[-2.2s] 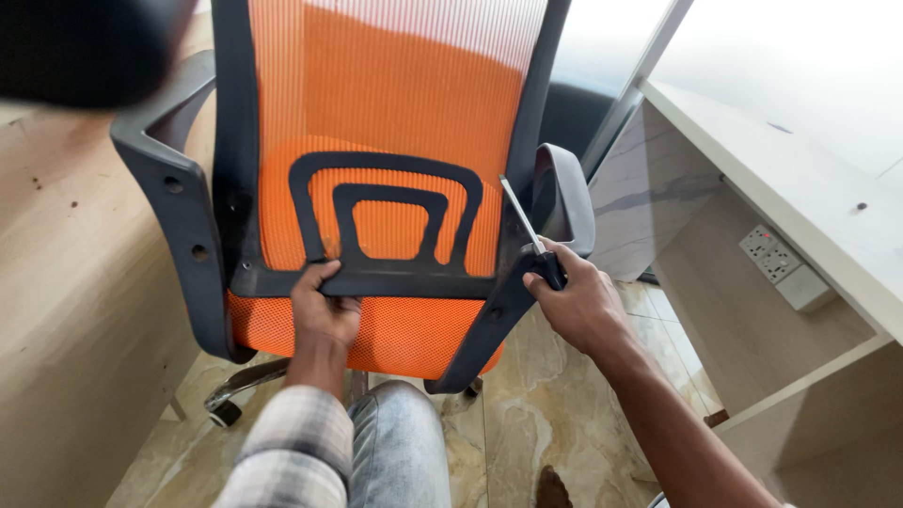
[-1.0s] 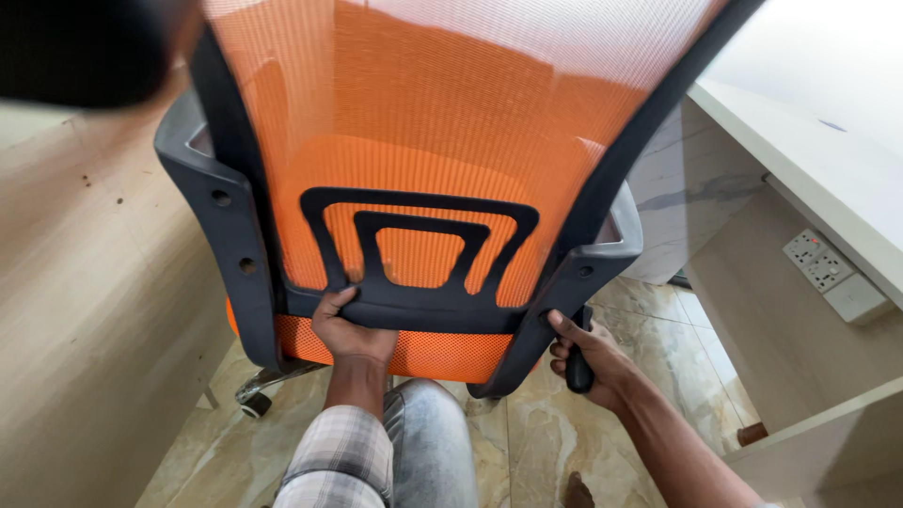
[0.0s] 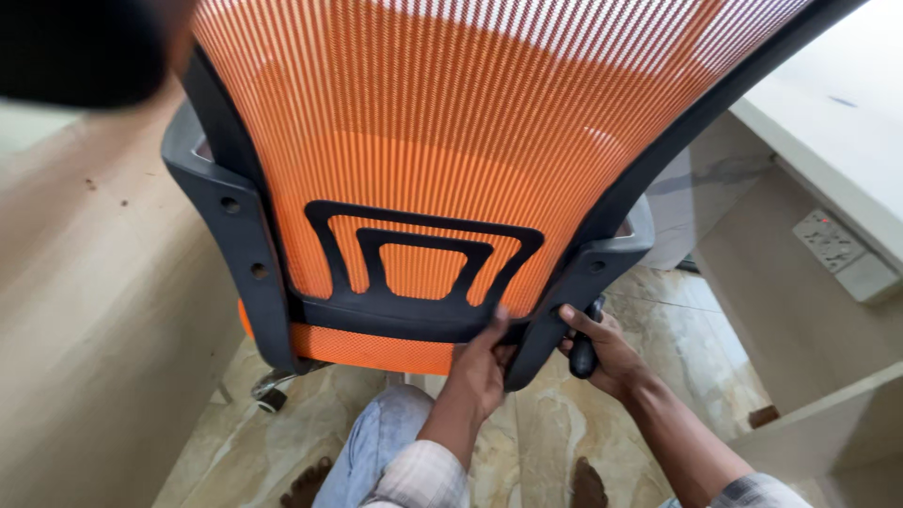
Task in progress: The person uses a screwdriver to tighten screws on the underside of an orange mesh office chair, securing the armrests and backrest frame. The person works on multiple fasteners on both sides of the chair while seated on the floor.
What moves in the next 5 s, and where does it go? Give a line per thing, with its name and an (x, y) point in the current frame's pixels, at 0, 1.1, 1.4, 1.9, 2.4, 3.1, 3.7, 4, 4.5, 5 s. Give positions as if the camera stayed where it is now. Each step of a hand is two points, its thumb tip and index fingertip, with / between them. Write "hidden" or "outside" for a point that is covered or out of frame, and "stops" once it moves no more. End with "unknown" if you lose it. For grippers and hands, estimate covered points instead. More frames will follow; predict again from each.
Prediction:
orange mesh chair backrest: (444, 155) (409, 166) (433, 161) (422, 167) (411, 168) (410, 156) (410, 149) (415, 162) (421, 175) (429, 175)
black-handled screwdriver: (587, 334) (566, 358) (571, 365) (575, 360) (580, 369) (604, 396) (622, 392) (618, 374) (580, 344) (579, 341)
small black screw: hidden hidden hidden hidden hidden hidden hidden (581, 350) (548, 329) (547, 328)
left hand: (504, 310)/(510, 312) (489, 310)/(498, 299) (489, 314)/(502, 310) (500, 327)/(508, 318) (511, 326)/(503, 320) (508, 320)/(499, 328) (508, 317)/(504, 328) (505, 321)/(504, 333) (511, 325)/(512, 329) (512, 328)/(515, 328)
right hand: (566, 309)/(565, 311) (543, 329)/(543, 335) (545, 334)/(553, 340) (549, 334)/(554, 339) (563, 355)/(561, 361) (578, 399)/(584, 393) (597, 370)/(590, 370) (588, 361)/(584, 349) (546, 342)/(549, 334) (545, 338)/(550, 336)

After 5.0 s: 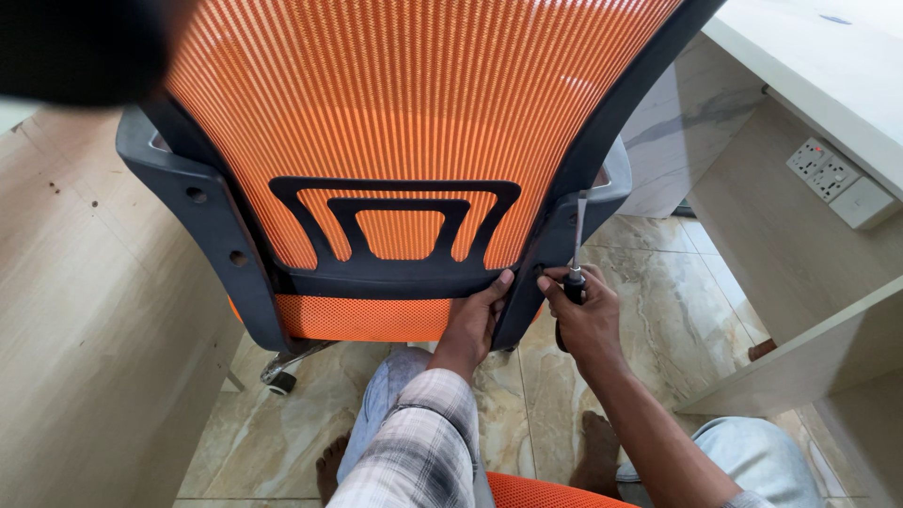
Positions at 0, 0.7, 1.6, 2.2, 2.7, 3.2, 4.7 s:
orange mesh chair backrest: (402, 127) (399, 132) (401, 138) (411, 130) (414, 124) (417, 122) (427, 114)
black-handled screwdriver: (574, 279) (581, 291) (579, 290) (578, 289) (581, 285) (586, 282) (592, 279)
left hand: (507, 275)/(510, 275) (511, 266)/(509, 257) (512, 255)/(511, 245) (514, 255)/(511, 238) (514, 253)/(517, 240) (519, 255)/(512, 238) (525, 249)/(525, 235)
right hand: (541, 281)/(545, 278) (541, 268)/(565, 247) (543, 264)/(561, 251) (548, 259)/(565, 250) (549, 257)/(568, 248) (552, 256)/(573, 248) (555, 251)/(571, 245)

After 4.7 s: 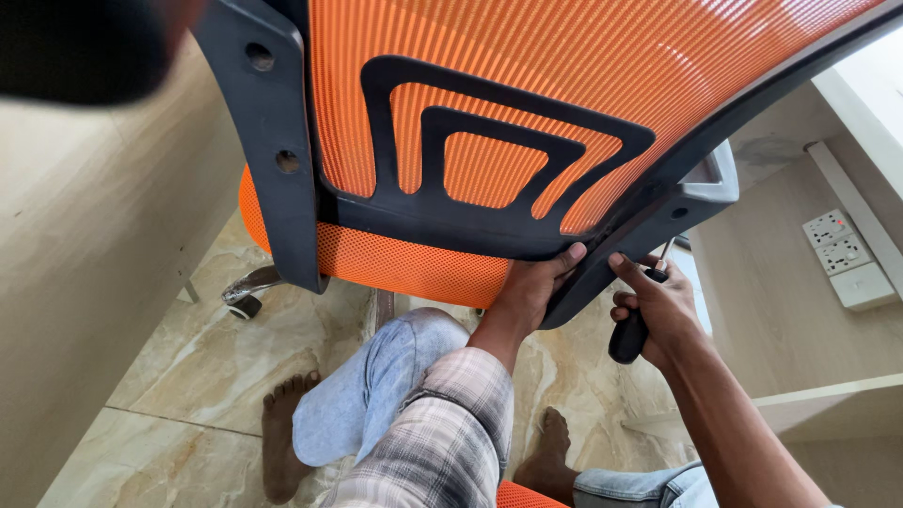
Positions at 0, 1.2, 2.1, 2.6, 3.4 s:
orange mesh chair backrest: (522, 78) (522, 75) (495, 66) (491, 71) (478, 103)
black-handled screwdriver: (643, 296) (642, 299) (610, 305) (609, 302) (639, 379)
orange office chair seat with armrests: (429, 271) (427, 269) (414, 265) (406, 259) (406, 284)
left hand: (581, 247)/(578, 234) (589, 251)/(589, 234) (553, 257)/(555, 252) (548, 257)/(556, 253) (559, 264)/(559, 255)
right hand: (615, 257)/(627, 256) (616, 260)/(627, 261) (589, 266)/(601, 272) (588, 268)/(610, 267) (621, 379)/(645, 358)

